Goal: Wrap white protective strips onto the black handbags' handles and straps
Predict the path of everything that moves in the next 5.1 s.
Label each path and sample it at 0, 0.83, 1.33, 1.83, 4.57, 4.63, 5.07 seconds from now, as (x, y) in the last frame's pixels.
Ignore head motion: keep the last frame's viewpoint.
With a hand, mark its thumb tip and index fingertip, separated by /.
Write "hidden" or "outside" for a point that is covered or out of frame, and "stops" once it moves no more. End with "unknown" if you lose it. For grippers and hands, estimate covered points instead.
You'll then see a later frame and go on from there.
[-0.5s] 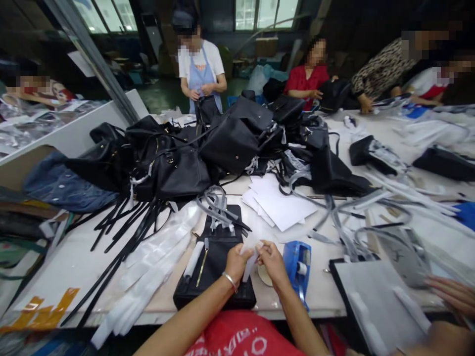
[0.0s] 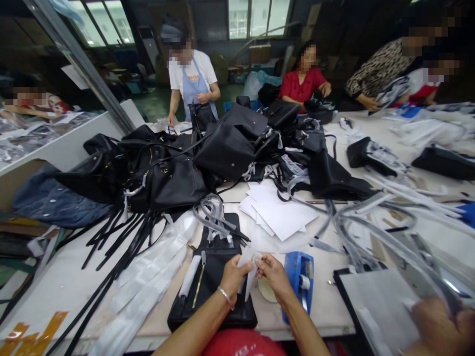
white protective strip: (249, 269) (250, 268) (256, 265) (255, 267) (244, 276) (245, 274) (241, 281)
left hand: (254, 264)/(252, 262) (254, 264)/(252, 265) (254, 275)/(258, 270) (254, 280)/(261, 267) (249, 272)/(245, 275) stops
right hand: (259, 260)/(257, 262) (258, 263)/(259, 270) (257, 263)/(260, 270) (258, 265)/(258, 271) (250, 270)/(251, 267) (250, 271)/(251, 268) (310, 307)/(309, 311)

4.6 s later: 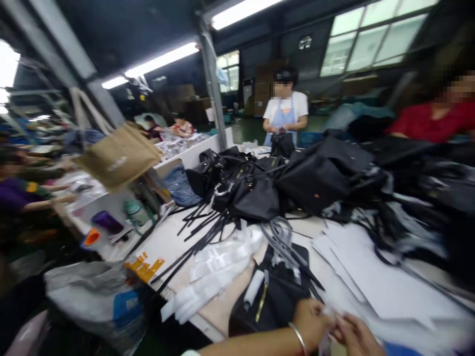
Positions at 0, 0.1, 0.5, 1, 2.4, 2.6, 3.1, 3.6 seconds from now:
white protective strip: (329, 321) (329, 319) (322, 325) (320, 328) (320, 322) (322, 317) (325, 309) (318, 321)
left hand: (341, 320)/(332, 320) (341, 321)/(332, 321) (335, 320)/(328, 325) (333, 319)/(328, 325) (333, 318)/(326, 323) (332, 318)/(326, 322) (330, 310)/(330, 319) (327, 305)/(331, 318)
right hand: (337, 319)/(335, 317) (337, 320)/(335, 318) outside outside outside (340, 322)/(330, 319) (337, 313)/(334, 299) (338, 310)/(335, 305)

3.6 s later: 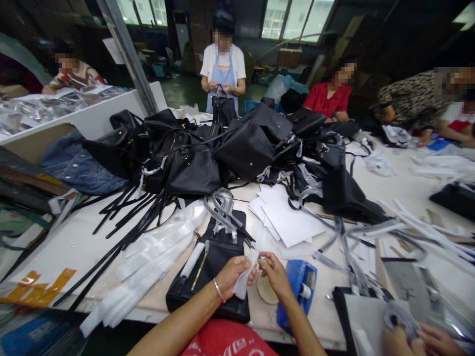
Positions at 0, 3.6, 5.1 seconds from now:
left hand: (252, 261)/(255, 268) (252, 290)/(252, 283) (255, 285)/(255, 282)
right hand: (261, 259)/(260, 255) (252, 283)/(251, 290) (253, 281)/(255, 279)

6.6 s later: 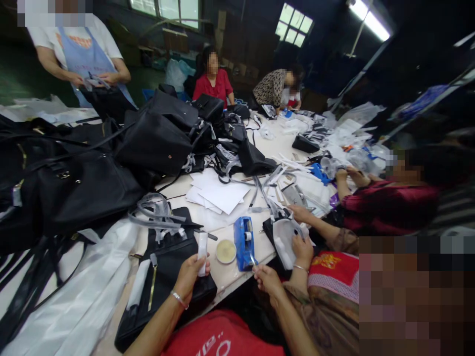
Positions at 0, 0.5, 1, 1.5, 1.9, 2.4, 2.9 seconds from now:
left hand: (206, 258)/(208, 258) (209, 260)/(209, 260) (205, 257)/(204, 261) (205, 257)/(204, 259) (207, 253)/(206, 255) (198, 246)/(203, 253) (196, 247)/(204, 255)
right hand: (252, 269)/(255, 275) (255, 270)/(255, 275) (220, 257)/(215, 258) (205, 254)/(201, 260) (208, 251)/(204, 239) (205, 249)/(203, 239) unknown

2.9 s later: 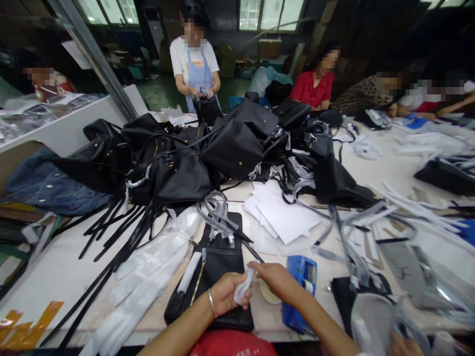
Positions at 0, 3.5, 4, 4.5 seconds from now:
black handbag with wrapped handles: (212, 275) (354, 174) stops
black handbag with gold zipper: (233, 151) (243, 148) (249, 158) (239, 242)
left hand: (248, 273)/(254, 286) (239, 147)/(230, 136) (234, 153)/(229, 154) unknown

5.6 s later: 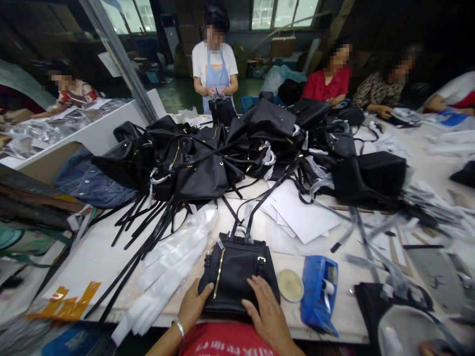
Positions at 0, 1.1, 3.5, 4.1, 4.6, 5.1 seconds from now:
black handbag with gold zipper: (239, 277) (236, 281) (236, 274) (228, 295) (213, 287) (216, 283)
right hand: (251, 300)/(251, 279) (260, 254)/(261, 250) (317, 94)/(317, 89) (190, 255)/(183, 255) (180, 269)/(180, 269) (187, 267)/(187, 267)

